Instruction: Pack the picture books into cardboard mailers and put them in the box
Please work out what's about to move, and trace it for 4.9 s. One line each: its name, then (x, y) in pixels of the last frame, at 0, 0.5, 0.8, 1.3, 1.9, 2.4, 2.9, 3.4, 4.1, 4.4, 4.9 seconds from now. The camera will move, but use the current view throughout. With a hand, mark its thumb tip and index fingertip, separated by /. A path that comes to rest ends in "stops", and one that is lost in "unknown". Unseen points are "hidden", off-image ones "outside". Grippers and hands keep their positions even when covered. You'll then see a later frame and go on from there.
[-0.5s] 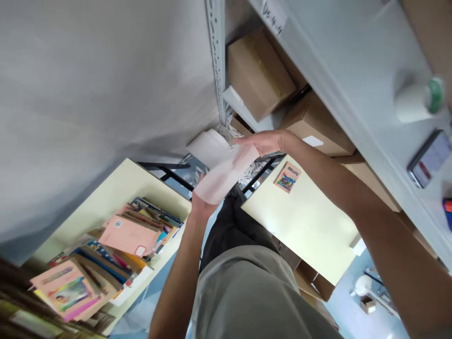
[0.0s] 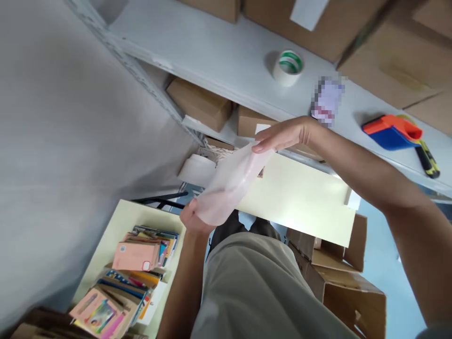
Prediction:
small pink picture book: (260, 170) (260, 170) (260, 170) (260, 170) (260, 170) (260, 170) (256, 162) (276, 155) (317, 203) (313, 202) (312, 200)
white foam wrapping sheet: (232, 183) (325, 196) (331, 191) (312, 191) (289, 195) (288, 191) (286, 192) (291, 194) stops
left hand: (194, 193)/(214, 193) (297, 199)/(297, 188) (296, 199)/(292, 189) (312, 203)/(312, 210) (265, 193)/(257, 178) (253, 177)/(252, 173) (252, 162)/(249, 159) (269, 155)/(268, 153) (310, 196)/(305, 196) (306, 196)/(302, 195) (305, 195)/(303, 194)
right hand: (246, 133)/(254, 135) (350, 198)/(347, 199) (379, 213)/(360, 207) (352, 198)/(343, 201) (329, 205)/(331, 207) (262, 177)/(261, 178) (257, 174)/(259, 170) (269, 179)/(268, 178) (327, 201)/(319, 207) (323, 203)/(317, 205) (327, 206)/(326, 206)

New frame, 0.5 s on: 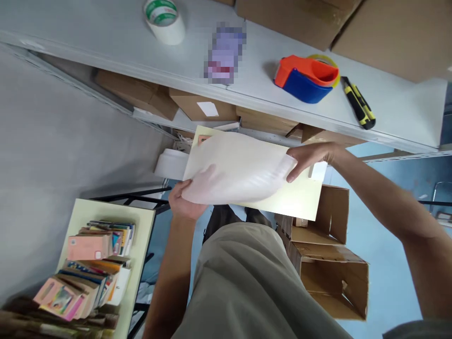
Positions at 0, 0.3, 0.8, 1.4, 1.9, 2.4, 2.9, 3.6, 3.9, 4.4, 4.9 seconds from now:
small pink picture book: (203, 143) (203, 143) (203, 143) (203, 143) (203, 143) (207, 146) (217, 134) (275, 181) stops
white foam wrapping sheet: (239, 169) (255, 164) (255, 168) (249, 176) (242, 172) (242, 174) (246, 175) stops
left hand: (191, 177)/(204, 165) (221, 178)/(223, 169) (255, 181)/(258, 189) (220, 178)/(211, 163) (203, 162)/(205, 158) (203, 147)/(202, 144) (212, 136)/(212, 135) (269, 175)/(265, 175) (266, 176)/(264, 175) stops
right hand: (268, 169)/(274, 170) (302, 182)/(292, 178) (293, 170)/(291, 175) (292, 182)/(295, 183) (213, 161)/(213, 162) (211, 158)/(215, 155) (222, 163)/(222, 161) (284, 178)/(279, 185) (283, 181)/(279, 184) (291, 183)/(291, 183) (290, 184)/(290, 187)

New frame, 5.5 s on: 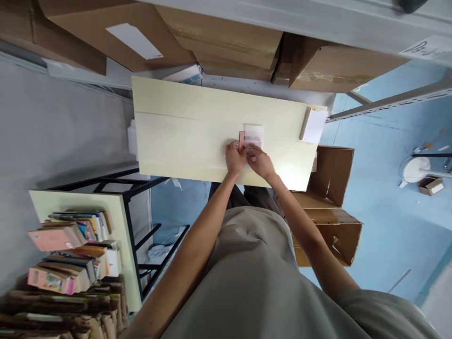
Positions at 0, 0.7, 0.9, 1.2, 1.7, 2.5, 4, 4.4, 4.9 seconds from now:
small pink picture book: (251, 143) (250, 144) (251, 145) (248, 147) (245, 151) (232, 147) stops
white foam wrapping sheet: (219, 144) (222, 142) (223, 143) (222, 143) (225, 149) (223, 147) (231, 146) stops
yellow and black utility knife: hidden hidden hidden hidden hidden hidden outside outside (250, 155)
left hand: (245, 150)/(241, 144) (256, 156)/(249, 153) (255, 165)/(253, 158) (249, 165)/(248, 153) (244, 164)/(244, 160) (225, 162)/(224, 169) outside (209, 116)/(216, 107) (221, 148)/(224, 140)
right hand: (250, 158)/(246, 155) (253, 136)/(258, 143) (256, 136)/(260, 143) (248, 155)/(240, 146) (241, 132)/(245, 130) (228, 136)/(232, 127) outside (382, 5)/outside (244, 156)/(248, 151)

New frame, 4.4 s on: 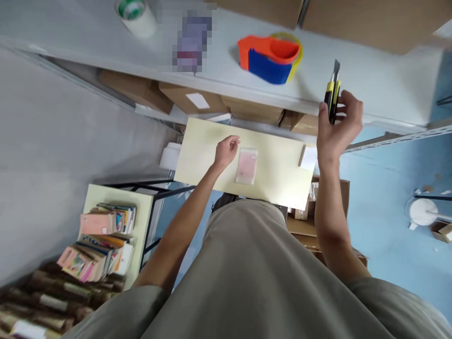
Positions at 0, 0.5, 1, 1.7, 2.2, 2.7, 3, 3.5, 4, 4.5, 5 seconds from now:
small pink picture book: (246, 166) (246, 166) (246, 166) (246, 166) (246, 166) (246, 166) (246, 166) (246, 166) (248, 166) (246, 167) (246, 152)
white foam wrapping sheet: (244, 166) (244, 166) (244, 166) (244, 166) (244, 166) (244, 166) (244, 166) (244, 166) (247, 166) (246, 168) (245, 154)
yellow and black utility knife: (333, 93) (258, 173) (242, 160) (236, 159) (233, 177) (236, 194) (266, 177) (327, 70) (332, 76) stops
left hand: (235, 145)/(240, 140) (237, 168)/(240, 163) (228, 160)/(238, 155) stops
right hand: (319, 107)/(332, 96) (254, 173)/(257, 171) (240, 164)/(244, 157) (235, 164)/(239, 155) (234, 183)/(236, 174) (236, 199)/(238, 189) (263, 182)/(268, 167) (321, 82)/(328, 72) (303, 116)/(301, 111) (249, 171)/(251, 171) (244, 157)/(246, 151)

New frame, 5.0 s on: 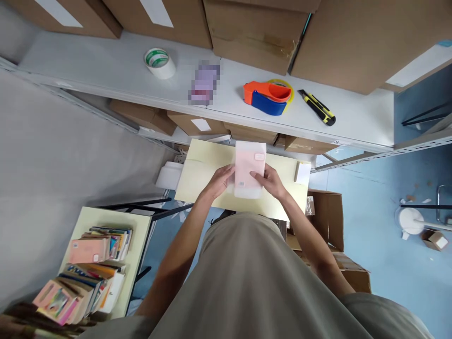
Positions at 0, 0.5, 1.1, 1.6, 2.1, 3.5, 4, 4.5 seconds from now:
small pink picture book: (250, 169) (255, 169) (254, 162) (254, 175) (243, 174) (199, 162) stops
white foam wrapping sheet: (249, 170) (253, 169) (253, 159) (253, 175) (243, 174) (200, 162) stops
left hand: (238, 167)/(240, 168) (244, 167)/(240, 177) (261, 190)/(258, 171) (246, 178)/(244, 171) (237, 177)/(232, 173) (190, 163)/(193, 160) (174, 171)/(176, 167) (98, 258)/(109, 249)
right hand: (251, 174)/(251, 169) (260, 173)/(260, 165) (251, 176)/(250, 169) (266, 172)/(259, 177) (258, 170)/(255, 168) (206, 162)/(207, 161) (202, 162)/(206, 159) (143, 216)/(147, 209)

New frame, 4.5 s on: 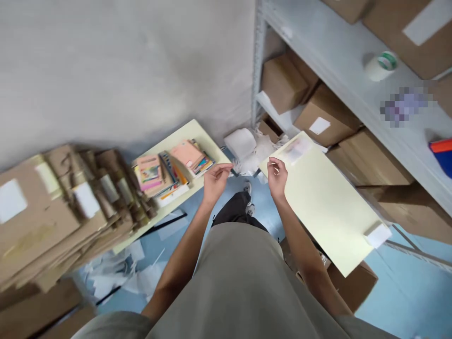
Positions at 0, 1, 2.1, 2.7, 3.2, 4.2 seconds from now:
brown cardboard mailer: (28, 215) outside (169, 213) (344, 210) (360, 192) (379, 193)
left hand: (230, 168)/(232, 167) (70, 239)/(60, 227) (156, 200)/(172, 186) (296, 179)/(294, 168) (316, 175)/(318, 175) (332, 178)/(322, 173)
right hand: (269, 163)/(268, 160) (66, 236)/(88, 223) (258, 197)/(271, 182) (346, 228)/(347, 227) (357, 215)/(347, 211) (378, 214)/(363, 210)

